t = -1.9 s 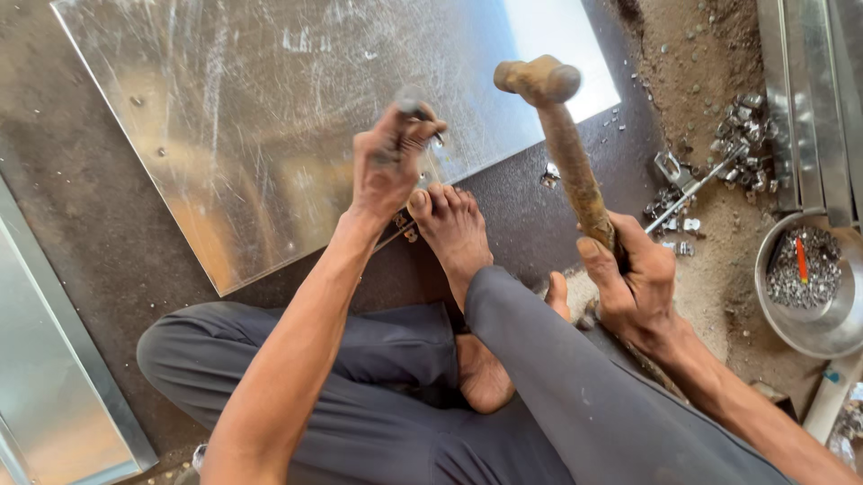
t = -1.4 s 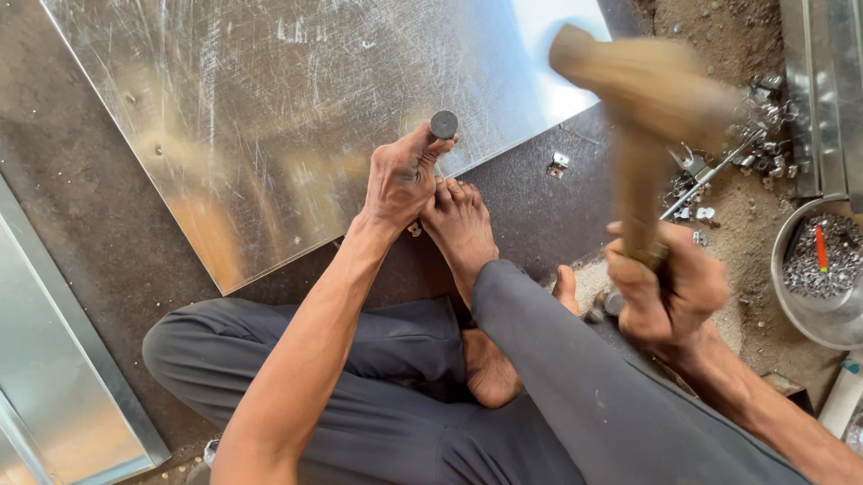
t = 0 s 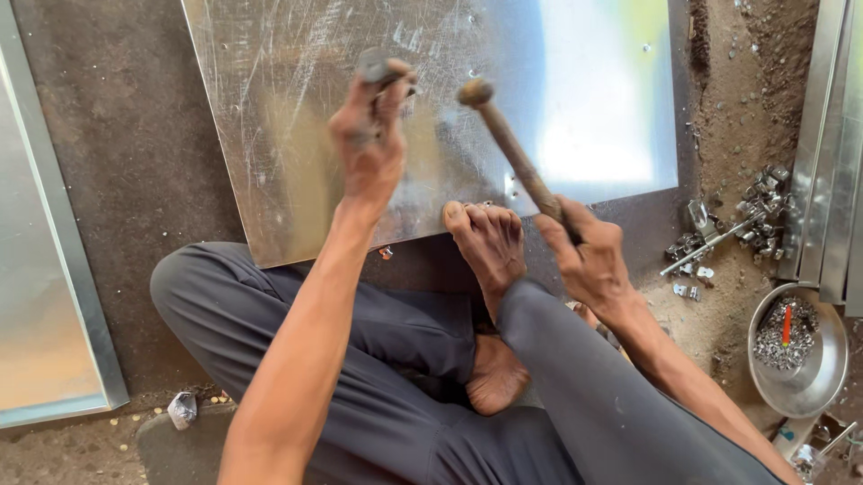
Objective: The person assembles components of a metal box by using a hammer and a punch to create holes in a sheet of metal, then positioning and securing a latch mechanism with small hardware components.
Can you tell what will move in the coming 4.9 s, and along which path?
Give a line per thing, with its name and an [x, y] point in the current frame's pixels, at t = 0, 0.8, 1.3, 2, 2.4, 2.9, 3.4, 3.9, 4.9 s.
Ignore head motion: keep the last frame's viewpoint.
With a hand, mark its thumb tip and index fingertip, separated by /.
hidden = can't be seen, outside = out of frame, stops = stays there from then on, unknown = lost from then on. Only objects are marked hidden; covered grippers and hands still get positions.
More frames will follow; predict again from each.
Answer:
wooden-handled hammer: [519, 162] [537, 147] [567, 129] [677, 124] [638, 129] [614, 298] [600, 307] stops
steel punch: [382, 78] [444, 77] [468, 90] [485, 82] [491, 78] [467, 273] [458, 280] stops
latch bolt rod with orange hasp: [429, 277] [429, 277] [429, 277] [429, 277] [429, 277] [429, 277] [429, 277] [441, 306] [373, 255]
small steel latch bracket: [610, 208] [610, 208] [610, 208] [610, 208] [610, 208] [610, 208] [606, 224] [617, 248] [617, 248]
left hand: [402, 83]/[406, 71] [448, 89]/[454, 77] [463, 104]/[462, 87] [478, 96]/[479, 87] [481, 92]/[478, 84] [448, 284]/[451, 267] [414, 264]/[378, 203] [406, 320]/[398, 288] [470, 233]/[469, 217]
right hand: [547, 221]/[547, 206] [552, 217]/[548, 209] [588, 215]/[585, 212] [663, 232]/[652, 213] [635, 218]/[628, 205] [640, 341]/[655, 322] [609, 233]/[609, 210] [633, 187]/[639, 180] [600, 198]/[601, 195]

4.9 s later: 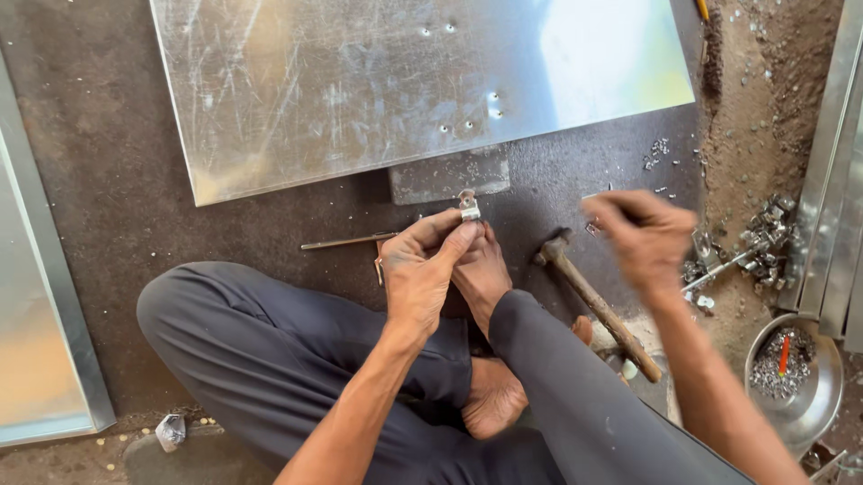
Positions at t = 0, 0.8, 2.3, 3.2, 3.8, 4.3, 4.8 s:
sheet metal door panel with green rib: [418, 74] [418, 74] outside [421, 27] outside [402, 2] [392, 15]
wooden-handled hammer: [596, 304] [596, 304] [596, 304] [596, 304] [596, 304] [596, 304] [592, 270]
rectangular steel anvil block: [449, 175] [449, 175] [449, 175] [460, 162] [468, 154] hidden hidden
left hand: [469, 228]/[468, 212] [462, 234]/[463, 209] [635, 148]/[660, 124] [458, 143]/[455, 156] [408, 57]/[414, 71] [443, 162]/[423, 176] [434, 162]/[434, 156]
right hand: [598, 201]/[599, 199] [492, 207]/[490, 195] [617, 35]/[657, 0] [517, 152]/[479, 144] [435, 136]/[495, 97] [567, 134]/[568, 138] [579, 265]/[601, 242]

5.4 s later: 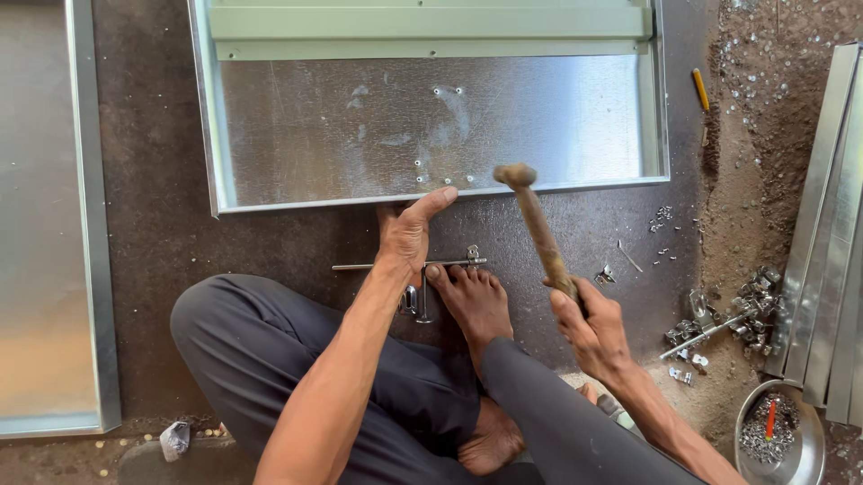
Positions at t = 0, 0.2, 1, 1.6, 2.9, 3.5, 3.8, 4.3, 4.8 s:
sheet metal door panel with green rib: [431, 81] [433, 97] [442, 76] [474, 77] [500, 88] [498, 80] [476, 78] stops
wooden-handled hammer: [542, 236] [544, 228] [608, 217] [620, 88] [638, 215] [540, 233] [557, 287] [560, 299] [560, 299]
small steel latch bracket: [604, 275] [604, 275] [604, 275] [604, 275] [604, 275] [604, 275] [604, 275] [593, 253] [568, 242]
left hand: [450, 199]/[421, 170] [450, 201]/[428, 174] [451, 195]/[416, 164] [447, 176]/[440, 186] [450, 192]/[423, 157] [452, 194]/[423, 161] [459, 195]/[466, 229] [589, 267]/[597, 259] [567, 251]/[559, 235]
right hand: [556, 297]/[548, 281] [547, 286]/[544, 288] [597, 268]/[583, 283] [550, 183]/[577, 166] [594, 278]/[588, 301] [553, 286]/[558, 303] [589, 321]/[587, 325] [643, 258]/[649, 254] [647, 238]/[645, 238]

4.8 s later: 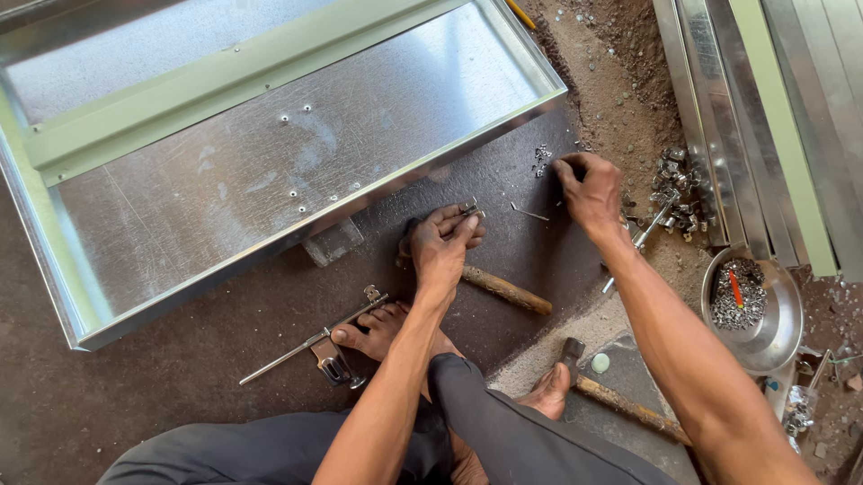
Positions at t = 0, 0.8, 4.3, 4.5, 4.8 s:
sheet metal door panel with green rib: [256, 121] [256, 121] outside outside outside
small steel latch bracket: [471, 210] [468, 206] outside outside outside
left hand: [475, 219]/[464, 203] [461, 207]/[465, 202] unknown
right hand: [557, 161]/[557, 160] [500, 196]/[495, 189] outside outside outside

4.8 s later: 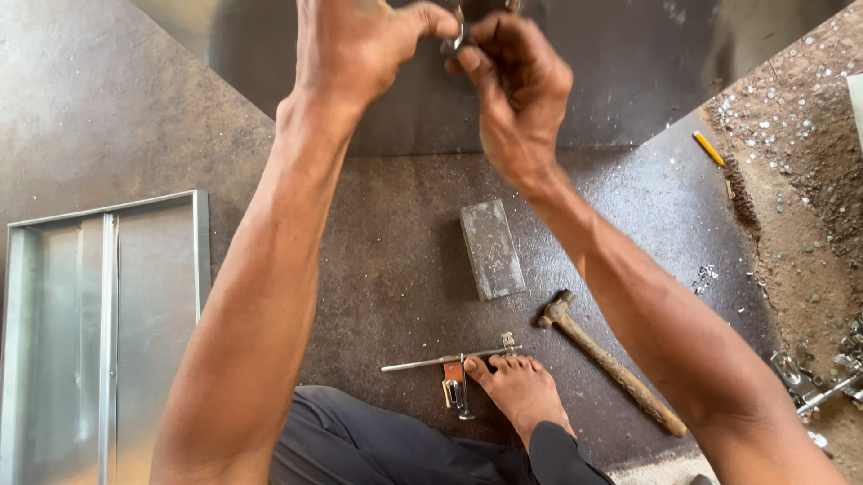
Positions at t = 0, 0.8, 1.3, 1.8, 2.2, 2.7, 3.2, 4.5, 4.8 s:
sheet metal door panel with green rib: [485, 67] [515, 66] [510, 78] [476, 164] [475, 154] [456, 206] [440, 204] [501, 217] [505, 203]
wooden-handled hammer: [611, 362] [611, 362] [611, 362] [611, 362] [611, 362] [611, 362] [553, 364] [744, 442] [727, 457]
small steel latch bracket: [456, 34] [443, 56] [448, 119] hidden hidden hidden hidden hidden hidden
left hand: [440, 6]/[434, 6] [435, 44]/outside [432, 98]/[429, 71] [472, 303]/[468, 305] [446, 241]/[452, 242] [459, 330]/[463, 324] [454, 326]/[444, 308] [477, 315]/[481, 307] [474, 320]/[479, 312]
right hand: [460, 48]/[468, 30] [448, 65]/[461, 49] [480, 132]/[471, 124] [501, 243]/[510, 252] [503, 238]/[505, 245] [539, 318]/[562, 302] [582, 402]/[611, 377] [604, 400]/[615, 413] [639, 428]/[633, 403]

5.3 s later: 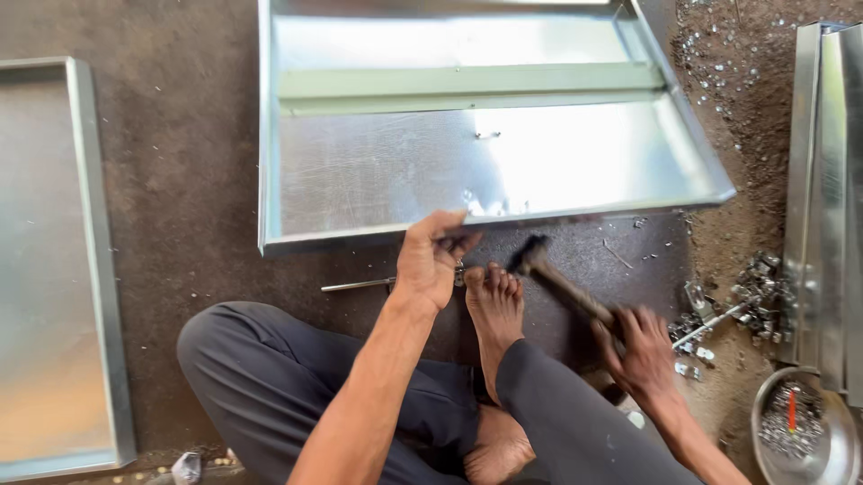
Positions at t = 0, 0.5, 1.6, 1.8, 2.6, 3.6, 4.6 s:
sheet metal door panel with green rib: [472, 101] [474, 59] [493, 97] [489, 88] [495, 88] [494, 74] [511, 56]
wooden-handled hammer: [573, 292] [518, 217] [609, 298] [552, 259] [530, 250] [554, 252] [502, 203]
rectangular steel anvil block: hidden [436, 206] [449, 232] stops
latch bolt rod with orange hasp: [384, 283] [384, 283] [384, 283] [384, 283] [384, 283] [384, 283] [392, 259]
left hand: [455, 215]/[463, 213] [408, 125]/[408, 131] [363, 201]/[336, 205] [360, 197]/[334, 185] [360, 194]/[328, 191] [351, 180]/[380, 126] [441, 281]/[452, 254]
right hand: [596, 328]/[612, 316] [425, 233]/[425, 186] [615, 345]/[616, 334] [579, 318]/[572, 317] [464, 260]/[469, 246] [568, 286]/[579, 269] [575, 152]/[554, 151]

